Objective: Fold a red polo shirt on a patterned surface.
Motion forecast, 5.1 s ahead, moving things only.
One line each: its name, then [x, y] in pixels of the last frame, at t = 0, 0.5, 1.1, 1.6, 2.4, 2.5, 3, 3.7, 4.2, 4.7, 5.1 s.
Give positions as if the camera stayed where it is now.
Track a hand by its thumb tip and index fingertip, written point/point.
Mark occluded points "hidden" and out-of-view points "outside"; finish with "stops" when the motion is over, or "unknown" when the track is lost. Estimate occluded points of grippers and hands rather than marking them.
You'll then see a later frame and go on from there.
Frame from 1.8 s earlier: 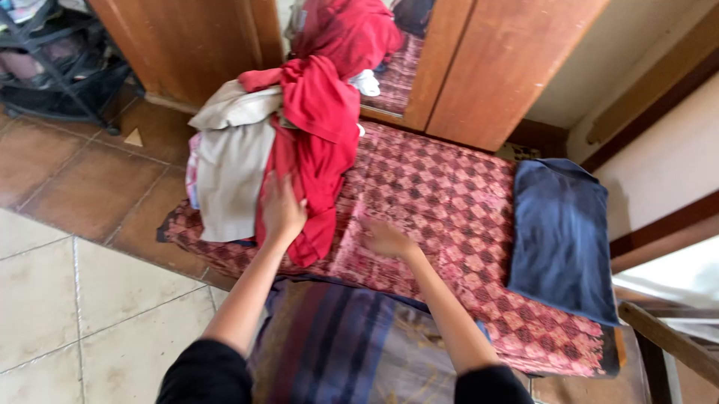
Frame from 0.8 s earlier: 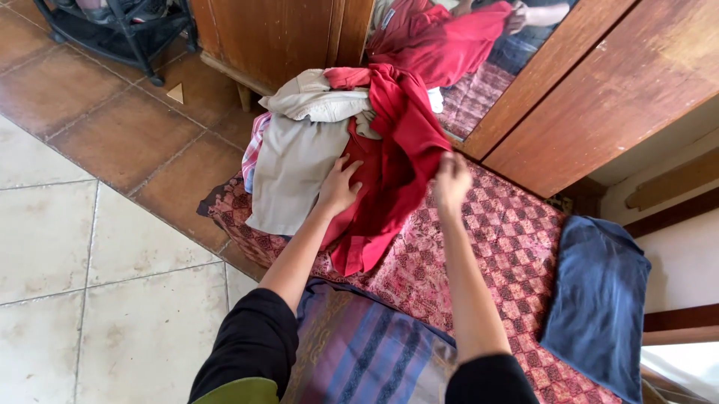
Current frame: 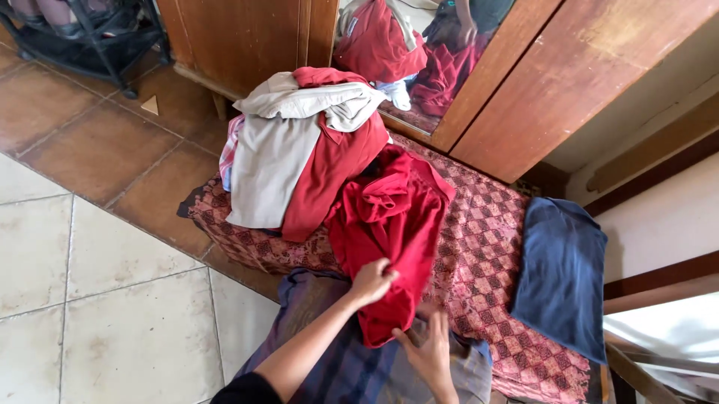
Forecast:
red polo shirt: [393, 230] [424, 281] [475, 267] [390, 279] [425, 206] [404, 196] [386, 230] [411, 255] [395, 266] [432, 275] [425, 274]
left hand: [398, 274]/[389, 263] [401, 375]/[394, 300] [321, 170]/[320, 128] [244, 254]/[251, 231] [291, 131]/[295, 137] [292, 131]/[290, 122] [308, 236]/[282, 203] [272, 144]/[268, 135] [313, 257]/[333, 235] [385, 222]/[383, 209] [365, 205]/[358, 198]
right hand: [397, 324]/[419, 308] [479, 301]/[492, 286] [692, 309]/[662, 307] [513, 384]/[527, 374] [571, 231]/[596, 212] [516, 242]/[549, 210] [426, 299]/[451, 298] [597, 314]/[611, 317] [420, 316]/[433, 306] [381, 287]/[423, 272] [461, 301]/[457, 298]

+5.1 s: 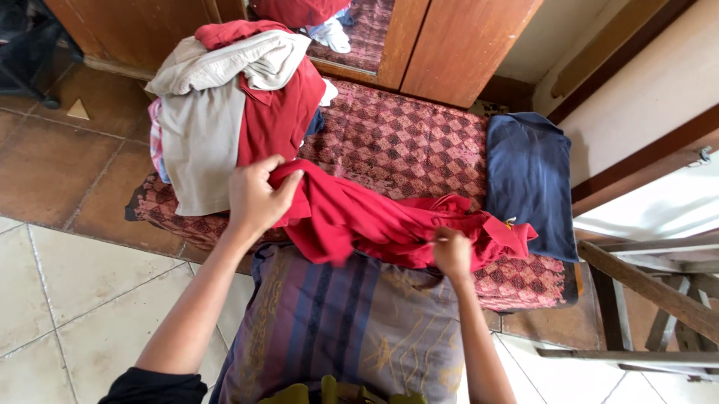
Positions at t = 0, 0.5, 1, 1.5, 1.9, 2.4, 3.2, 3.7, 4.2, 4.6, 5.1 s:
red polo shirt: [388, 224] [390, 243] [385, 216] [401, 229] [397, 218] [400, 230] [416, 184] [391, 237] [385, 237] [429, 142] [409, 121]
left hand: [300, 171]/[292, 166] [324, 226]/[318, 221] [299, 171]/[294, 170] [348, 178]/[348, 186] [317, 182]/[299, 167] [379, 208]/[392, 190] [239, 106]/[253, 77] [253, 204]/[261, 166] [291, 240]/[290, 218] [278, 64]/[287, 38] [265, 99]/[284, 81]
right hand: [437, 239]/[433, 238] [442, 245]/[440, 241] [547, 212]/[531, 201] [376, 254]/[391, 238] [519, 192]/[528, 203] [413, 227]/[437, 205] [644, 198]/[653, 179] [499, 271]/[526, 238] [496, 282]/[500, 258] [616, 183]/[625, 161] [609, 222]/[617, 200]

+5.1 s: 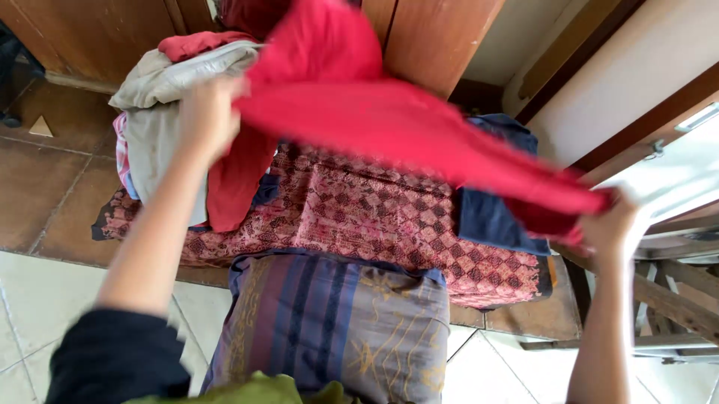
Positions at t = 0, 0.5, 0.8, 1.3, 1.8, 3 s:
red polo shirt: [382, 123] [387, 192] [381, 204] [379, 216] stops
left hand: [231, 107]/[250, 89] [231, 221]/[249, 205] [198, 240]/[222, 215] [271, 227]/[276, 199] [306, 156]/[289, 138] [295, 111]/[288, 80]
right hand: [586, 216]/[592, 193] [500, 306]/[502, 281] [529, 324]/[527, 298] [508, 267]/[514, 258] [513, 228]/[532, 236] [523, 207]/[540, 193]

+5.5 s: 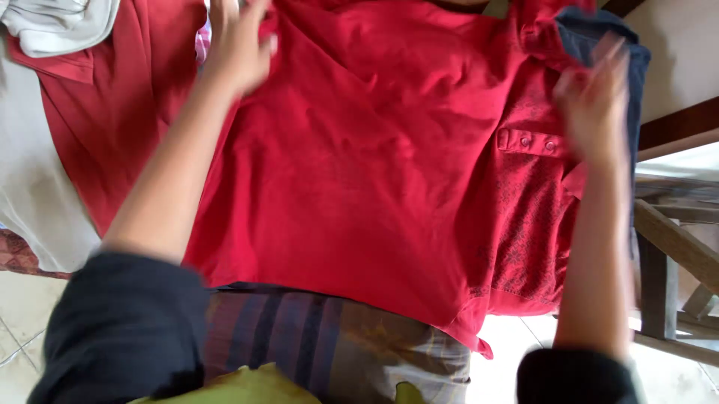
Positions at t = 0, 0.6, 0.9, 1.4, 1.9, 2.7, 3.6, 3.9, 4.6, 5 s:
red polo shirt: [388, 157] [397, 162] [393, 172] [391, 159] [399, 160] [400, 156] [391, 168] [386, 173] [379, 135] [391, 170]
left hand: [272, 59]/[272, 2] [225, 231]/[198, 231] [163, 214]/[150, 218] [184, 239]/[167, 250] [186, 233]/[169, 241] [187, 229]/[168, 239] [154, 236]/[145, 243] [148, 239]/[135, 237] [255, 211]/[235, 184] [254, 185]/[235, 155]
right hand: [562, 89]/[610, 50] [490, 309]/[490, 300] [507, 286]/[509, 287] [596, 189]/[625, 189] [612, 167]/[631, 156] [525, 265]/[524, 275] [570, 295]/[578, 296] [596, 298]/[605, 298] [590, 235]/[612, 233] [587, 247]/[597, 250]

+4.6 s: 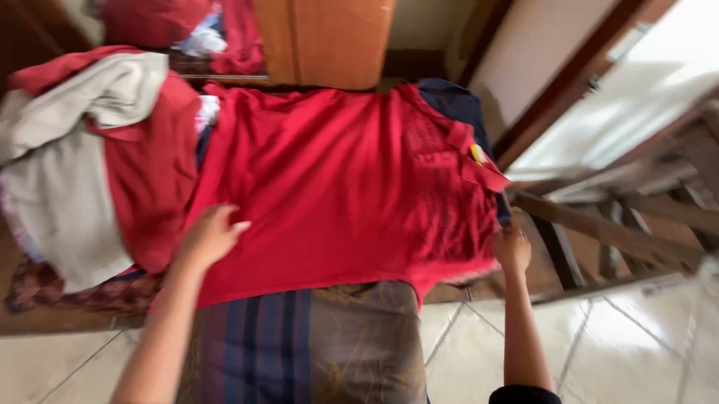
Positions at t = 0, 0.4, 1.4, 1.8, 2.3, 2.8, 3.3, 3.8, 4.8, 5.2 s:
red polo shirt: [337, 191] [346, 206] [362, 187] [358, 187] [358, 183] [361, 180] [351, 183] [340, 194] [348, 185] [352, 195]
left hand: [245, 225]/[231, 209] [242, 219]/[228, 199] [234, 208]/[224, 194] [233, 208]/[223, 195] [232, 209]/[224, 196] [234, 208]/[219, 192] [233, 212]/[216, 194] [236, 228]/[226, 209] [321, 213]/[316, 193] [320, 216]/[316, 195]
right hand: [497, 232]/[513, 230] [503, 247]/[512, 249] [241, 122]/[254, 116] [250, 108]/[258, 109] [252, 93]/[259, 91] [243, 124]/[248, 129] [260, 147]/[268, 131] [261, 218]/[258, 197] [498, 232]/[502, 237] [476, 143]/[487, 133]

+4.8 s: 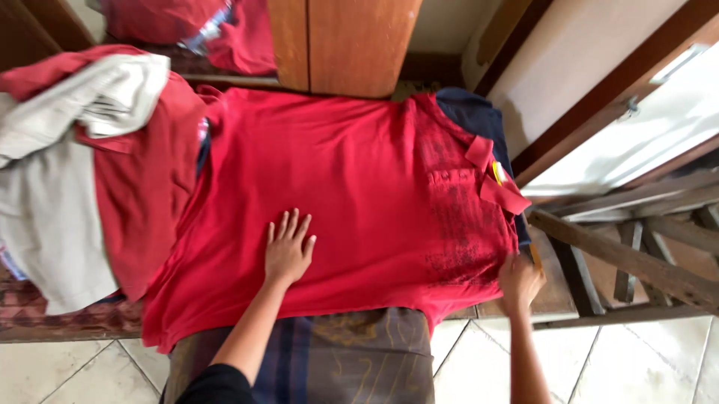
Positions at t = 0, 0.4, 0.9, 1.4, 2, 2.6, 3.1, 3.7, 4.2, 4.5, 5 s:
red polo shirt: [343, 204] [348, 215] [345, 213] [346, 216] [356, 212] [357, 207] [352, 209] [352, 209] [352, 209] [350, 211] [351, 204]
right hand: [505, 254]/[509, 258] [481, 154]/[493, 144] [467, 145]/[482, 146] [497, 144]/[518, 133] [457, 122]/[471, 121] [435, 138]/[452, 111] [446, 169]/[445, 151] [443, 250]/[441, 240] [462, 234]/[459, 225] [520, 247]/[535, 235] [494, 244]/[511, 234]

